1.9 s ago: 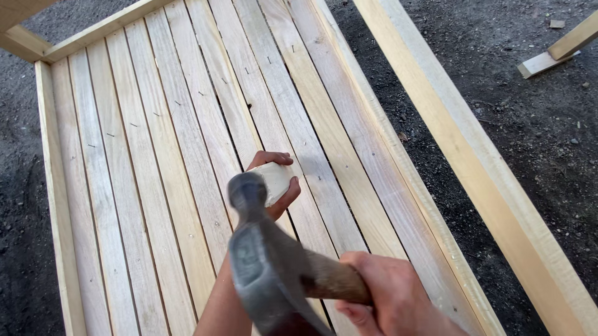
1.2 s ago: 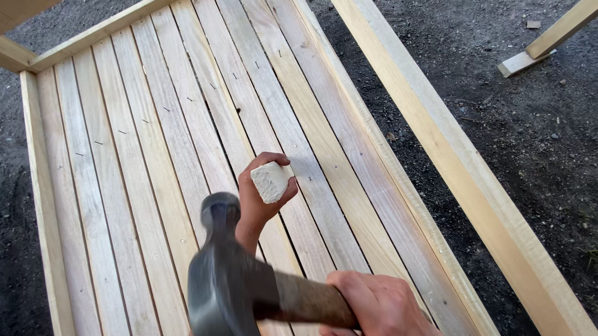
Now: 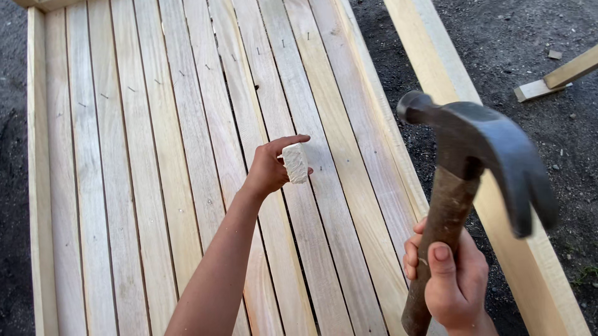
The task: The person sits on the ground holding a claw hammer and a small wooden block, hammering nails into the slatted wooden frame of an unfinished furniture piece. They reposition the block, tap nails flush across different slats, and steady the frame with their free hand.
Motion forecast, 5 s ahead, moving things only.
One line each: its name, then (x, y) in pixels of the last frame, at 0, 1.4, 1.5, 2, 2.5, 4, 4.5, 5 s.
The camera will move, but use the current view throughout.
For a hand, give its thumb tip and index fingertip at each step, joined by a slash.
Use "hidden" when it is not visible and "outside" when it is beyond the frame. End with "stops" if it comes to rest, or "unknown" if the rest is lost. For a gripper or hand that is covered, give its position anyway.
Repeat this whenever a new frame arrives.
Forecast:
claw hammer with wooden handle: (452, 196) (354, 190) (359, 184) (359, 185) (358, 189) (304, 96) (314, 102) (314, 102)
small pale wooden block: (295, 163) (307, 148) (307, 148) (301, 149) (269, 88) (155, 123) (126, 103) (126, 103)
left hand: (313, 173)/(309, 140) (265, 178)/(256, 137) (290, 174)/(273, 133) (312, 147)/(296, 132) (291, 98)/(280, 81) (199, 140)/(192, 105) (148, 136)/(111, 111) (158, 149)/(129, 124)
right hand: (444, 250)/(423, 233) (354, 204)/(360, 220) (359, 204)/(361, 217) (357, 195)/(361, 211) (358, 199)/(362, 213) (307, 118)/(320, 101) (213, 103)/(218, 81) (227, 115)/(230, 90)

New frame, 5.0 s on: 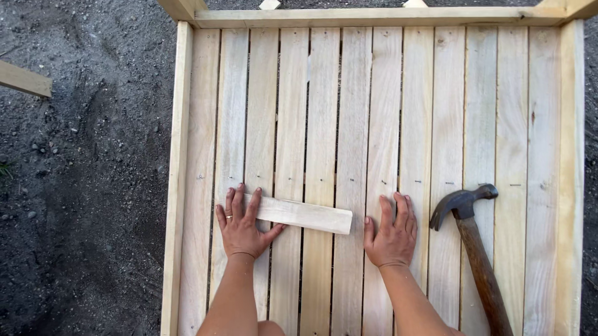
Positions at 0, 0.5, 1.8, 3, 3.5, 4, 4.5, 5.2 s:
claw hammer with wooden handle: (477, 254) (477, 254) (477, 254) (477, 254) (477, 254) (477, 254) (477, 254) (466, 202)
left hand: (283, 226)/(258, 189) (283, 240)/(259, 202) (326, 234)/(340, 190) (281, 222)/(291, 185) (366, 237)/(400, 191) (347, 234)/(376, 199) (372, 198)/(399, 159) (323, 200)/(323, 175)
right hand: (369, 219)/(383, 197) (371, 230)/(386, 205) (383, 230)/(387, 198) (391, 223)/(433, 184) (439, 228)/(474, 192) (413, 221)/(444, 186) (419, 187)/(462, 155) (452, 197)/(479, 195)

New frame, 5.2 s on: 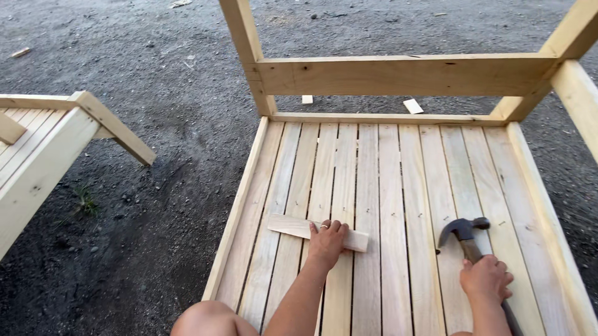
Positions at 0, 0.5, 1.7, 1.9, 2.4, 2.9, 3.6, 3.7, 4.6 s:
claw hammer with wooden handle: (474, 256) (338, 195) (335, 219) (338, 208) (290, 182) (311, 215) (289, 189) (288, 189) (298, 198)
small pale wooden block: (316, 232) (245, 186) (259, 188) (256, 158) (278, 156) (270, 163) stops
left hand: (344, 250)/(345, 227) (250, 188)/(248, 175) (310, 194)/(304, 175) (298, 167)/(287, 150) (312, 175)/(301, 154) (261, 204)/(239, 181) (282, 227)/(249, 214) (281, 227)/(248, 210) (282, 227)/(251, 208)
right hand: (464, 259)/(489, 259) (349, 193)/(347, 203) (342, 227)/(346, 220) (346, 216)/(348, 211) (304, 191)/(321, 197) (315, 222)/(321, 234) (301, 199)/(316, 206) (297, 201)/(312, 204) (307, 208)/(322, 211)

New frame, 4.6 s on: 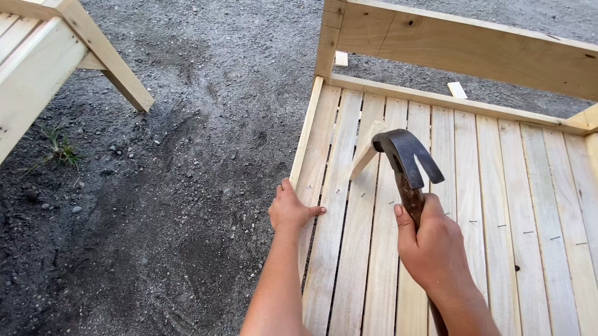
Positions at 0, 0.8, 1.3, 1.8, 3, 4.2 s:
claw hammer with wooden handle: (412, 202) (375, 200) (372, 194) (375, 199) (392, 247) (389, 236)
small pale wooden block: (366, 152) (366, 152) (366, 152) (366, 152) (366, 152) (325, 177)
left hand: (326, 213)/(287, 184) (321, 211)/(286, 184) (320, 211)/(285, 184) (319, 212)/(281, 180) (320, 203)/(282, 164) (331, 172)/(324, 158)
right hand: (400, 208)/(415, 215) (370, 216)/(378, 218) (366, 208)/(375, 211) (367, 210)/(375, 211) (384, 251)/(394, 258) (382, 240)/(392, 248)

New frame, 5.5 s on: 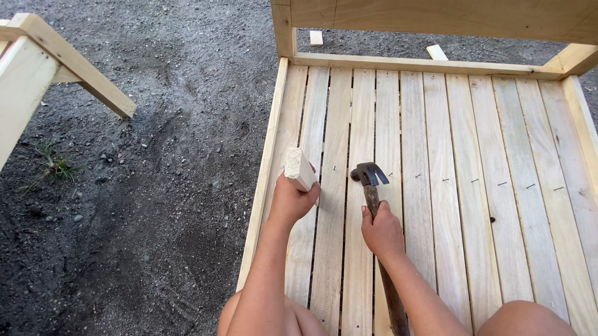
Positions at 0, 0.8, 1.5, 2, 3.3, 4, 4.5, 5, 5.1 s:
claw hammer with wooden handle: (373, 204) (405, 187) (429, 183) (398, 207) (376, 222) (371, 219) (369, 220) (348, 219) (351, 218)
small pale wooden block: (300, 171) (314, 175) (316, 178) (315, 182) (315, 182) (310, 178) (318, 192) (257, 171) (262, 168)
left hand: (318, 183)/(311, 170) (326, 187)/(318, 163) (327, 189)/(317, 165) (326, 212)/(308, 168) (329, 214)/(299, 182) (320, 191)/(317, 177) (318, 196)/(318, 182) (275, 173)/(259, 156) (282, 171)/(268, 155)
right hand: (365, 208)/(378, 214) (387, 199)/(397, 190) (415, 199)/(409, 198) (391, 220)/(400, 232) (365, 230)/(375, 224) (362, 230)/(376, 222) (361, 231)/(375, 223) (342, 226)/(354, 225) (345, 226)/(357, 226)

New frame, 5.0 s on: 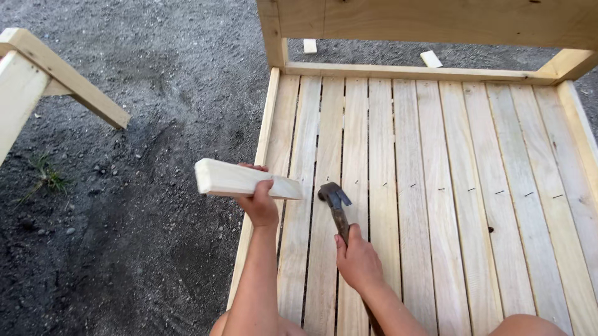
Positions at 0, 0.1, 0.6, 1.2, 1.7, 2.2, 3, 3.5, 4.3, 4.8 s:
claw hammer with wooden handle: (343, 228) (346, 227) (381, 240) (464, 222) (435, 243) (448, 238) (340, 205) (341, 202) (344, 211) (345, 219)
small pale wooden block: (247, 182) (252, 180) (274, 176) (324, 178) (367, 189) (359, 191) stops
left hand: (267, 183)/(250, 165) (275, 181)/(260, 164) (305, 178)/(297, 161) (348, 188)/(346, 172) (371, 194)/(364, 176) (325, 209)/(305, 165) (317, 212)/(286, 172) stops
right hand: (337, 236)/(349, 234) (340, 235)/(352, 235) (376, 247)/(373, 257) (452, 247)/(440, 235) (429, 262)/(430, 256) (427, 261)/(428, 254) (331, 212)/(345, 210) (331, 204)/(344, 207) (335, 215)/(347, 225) (334, 236)/(335, 236)

